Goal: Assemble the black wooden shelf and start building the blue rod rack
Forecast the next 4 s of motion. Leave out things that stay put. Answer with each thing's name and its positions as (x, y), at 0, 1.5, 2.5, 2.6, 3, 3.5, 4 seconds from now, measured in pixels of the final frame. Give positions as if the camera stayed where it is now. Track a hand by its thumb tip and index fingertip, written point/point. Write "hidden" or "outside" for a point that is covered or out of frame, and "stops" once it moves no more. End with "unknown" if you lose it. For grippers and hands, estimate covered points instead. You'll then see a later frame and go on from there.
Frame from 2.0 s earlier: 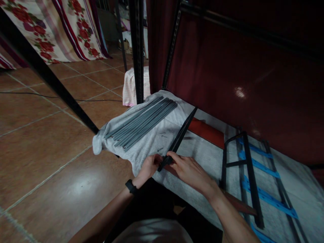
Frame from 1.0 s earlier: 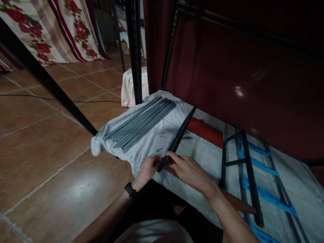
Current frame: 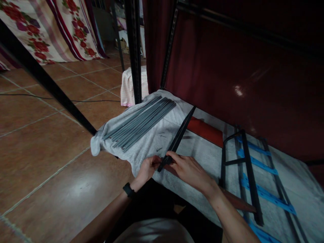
left hand: (160, 166)/(162, 164) (158, 167)/(163, 164) (159, 166)/(166, 164) (159, 166)/(166, 164) (159, 167)/(167, 166) (157, 153)/(159, 155) (157, 152)/(158, 154)
right hand: (171, 164)/(165, 157) (170, 165)/(165, 158) (172, 165)/(165, 158) (172, 165)/(164, 157) (171, 166)/(164, 158) (171, 166)/(163, 156) (173, 166)/(169, 151)

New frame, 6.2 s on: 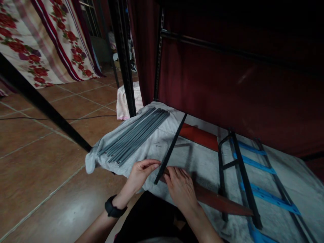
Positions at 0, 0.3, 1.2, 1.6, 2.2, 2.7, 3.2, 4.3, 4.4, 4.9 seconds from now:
small silver screw: (160, 165) (163, 170) (164, 170) (164, 170) (161, 171) (160, 171) (159, 172) (161, 170) (161, 172) (160, 174)
right hand: (168, 175)/(166, 174) (168, 175)/(165, 171) (169, 175)/(163, 163) (168, 176)/(163, 162) (167, 174)/(165, 173) stops

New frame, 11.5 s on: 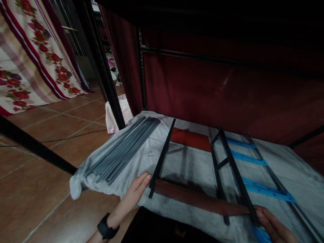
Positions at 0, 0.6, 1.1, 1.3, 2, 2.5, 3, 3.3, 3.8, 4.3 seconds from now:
black metal side frame: (164, 155) (164, 153) (163, 155) (162, 155) (164, 154) (166, 145) (167, 142) (166, 141) (166, 143) (164, 147)
brown wooden shelf board: (200, 199) (198, 195) (199, 195) (198, 195) (196, 194) hidden hidden hidden hidden hidden
left hand: (151, 176)/(148, 186) (151, 178)/(148, 186) (150, 180)/(151, 186) (150, 180)/(152, 185) (154, 151)/(154, 150) (170, 142)/(168, 135) stops

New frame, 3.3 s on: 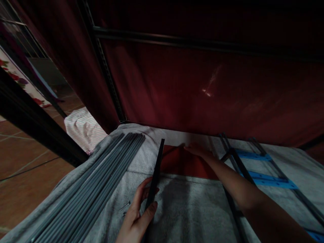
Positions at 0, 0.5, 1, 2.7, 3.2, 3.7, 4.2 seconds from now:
black metal side frame: (151, 194) (151, 200) (148, 211) (152, 206) (154, 206) (156, 206) (156, 208)
red-brown wooden shelf board: (188, 162) (191, 161) (193, 166) (194, 170) (192, 170) (193, 171) (195, 173)
right hand: (184, 148)/(188, 149) (191, 148)/(191, 146) (195, 158)/(194, 154) (170, 162)/(156, 152) (171, 162)/(157, 154) (173, 163)/(158, 155) (174, 163)/(160, 155)

